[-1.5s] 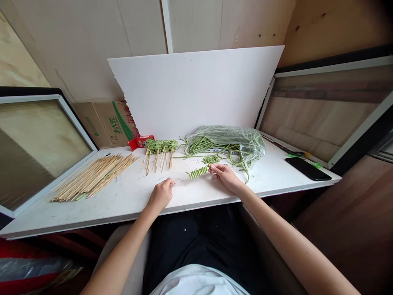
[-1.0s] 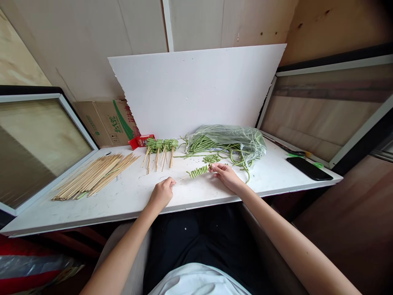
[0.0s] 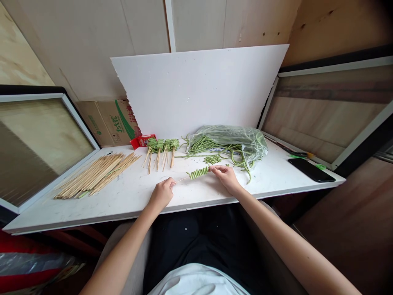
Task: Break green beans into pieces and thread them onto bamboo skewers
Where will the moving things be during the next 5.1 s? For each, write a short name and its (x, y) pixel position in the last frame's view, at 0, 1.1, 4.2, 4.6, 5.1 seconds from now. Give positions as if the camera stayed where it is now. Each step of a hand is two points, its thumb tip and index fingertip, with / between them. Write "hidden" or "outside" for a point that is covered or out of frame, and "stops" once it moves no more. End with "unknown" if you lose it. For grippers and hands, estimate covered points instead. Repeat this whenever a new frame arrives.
bamboo skewer full of green bean pieces: (192, 175) (193, 175) (153, 145) (153, 145) (151, 152)
left hand: (170, 185)/(175, 186) (170, 186)/(176, 186) (159, 152)/(158, 149) (159, 152)/(158, 152) (118, 161)/(117, 162)
right hand: (211, 167)/(209, 169) (203, 173)/(205, 175) (205, 174)/(204, 179) (205, 174)/(203, 180) (214, 170)/(214, 171)

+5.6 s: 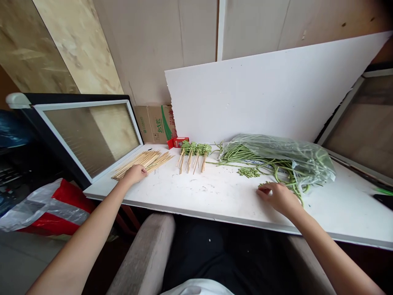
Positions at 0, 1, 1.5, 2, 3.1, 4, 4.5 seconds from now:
thin bamboo skewer: hidden hidden (156, 166) (163, 165) (217, 180) (225, 185) (223, 185)
thin bamboo skewer: hidden hidden hidden (161, 167) (159, 175) stops
short green bean piece: hidden hidden hidden hidden (257, 189) (259, 179) (258, 180)
left hand: (146, 174)/(145, 173) (150, 176)/(148, 177) (152, 174)/(149, 174) (163, 171)/(160, 170) (199, 189)/(201, 190) (201, 193)/(204, 193) (200, 193)/(203, 194)
right hand: (259, 191)/(260, 192) (282, 176)/(280, 178) (277, 190)/(272, 187) (265, 191)/(259, 187) (258, 189)/(257, 191) (265, 180)/(258, 180) (263, 180)/(257, 180)

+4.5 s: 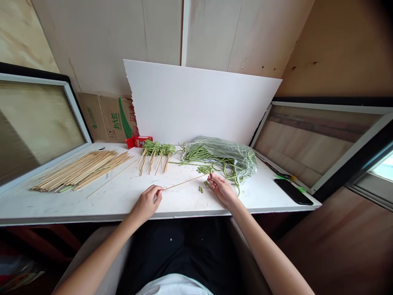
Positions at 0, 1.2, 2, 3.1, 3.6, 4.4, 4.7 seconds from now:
short green bean piece: (211, 175) (210, 175) (211, 175) (211, 176) (211, 175) (198, 180) (193, 182)
right hand: (214, 174)/(210, 175) (214, 175)/(211, 175) (214, 174)/(211, 175) (212, 176)/(212, 178) (212, 174)/(210, 176) (198, 179)/(197, 184) (193, 182)/(194, 188)

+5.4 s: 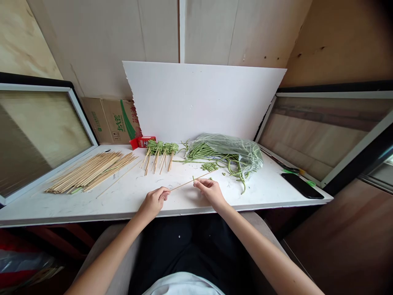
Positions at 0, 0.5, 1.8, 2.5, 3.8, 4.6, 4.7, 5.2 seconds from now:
short green bean piece: hidden (212, 179) (217, 170) stops
right hand: (195, 181)/(194, 183) (212, 181)/(212, 180) (220, 169)/(217, 172) (218, 170)/(216, 174) stops

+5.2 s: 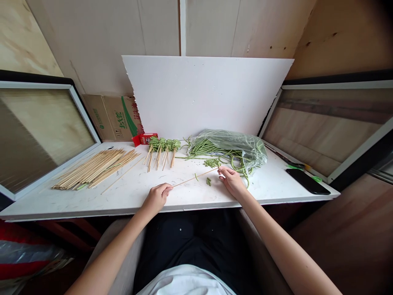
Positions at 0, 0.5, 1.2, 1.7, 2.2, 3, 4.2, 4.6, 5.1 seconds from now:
short green bean piece: (219, 167) (216, 168) (212, 170) (198, 177) stops
short green bean piece: hidden hidden hidden hidden hidden (209, 179) (220, 168) stops
right hand: (220, 167)/(219, 170) (217, 168)/(216, 170) (212, 171)/(213, 174) (199, 179)/(201, 181) (206, 184)/(206, 176) (209, 178)/(209, 181) (222, 166)/(219, 171) stops

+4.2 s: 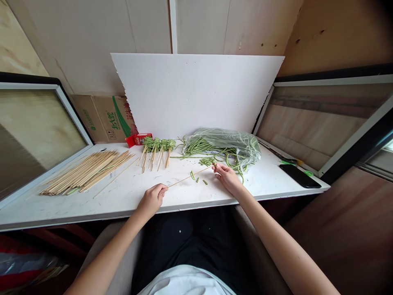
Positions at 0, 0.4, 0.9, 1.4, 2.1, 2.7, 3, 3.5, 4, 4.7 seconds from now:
short green bean piece: (214, 166) (214, 166) (214, 166) (214, 166) (213, 166) (211, 167) (211, 168) (200, 175) (194, 175) (191, 171)
short green bean piece: (205, 182) (205, 182) (205, 182) (205, 182) (205, 182) (205, 182) (205, 182) hidden hidden (206, 172)
right hand: (217, 165)/(214, 169) (216, 165)/(213, 170) (216, 165)/(213, 167) (215, 166)/(213, 168) (215, 165)/(213, 168) (212, 166)/(211, 169) (211, 167)/(211, 170) (200, 175)/(200, 179) (198, 179)/(198, 177) (206, 174)/(207, 175)

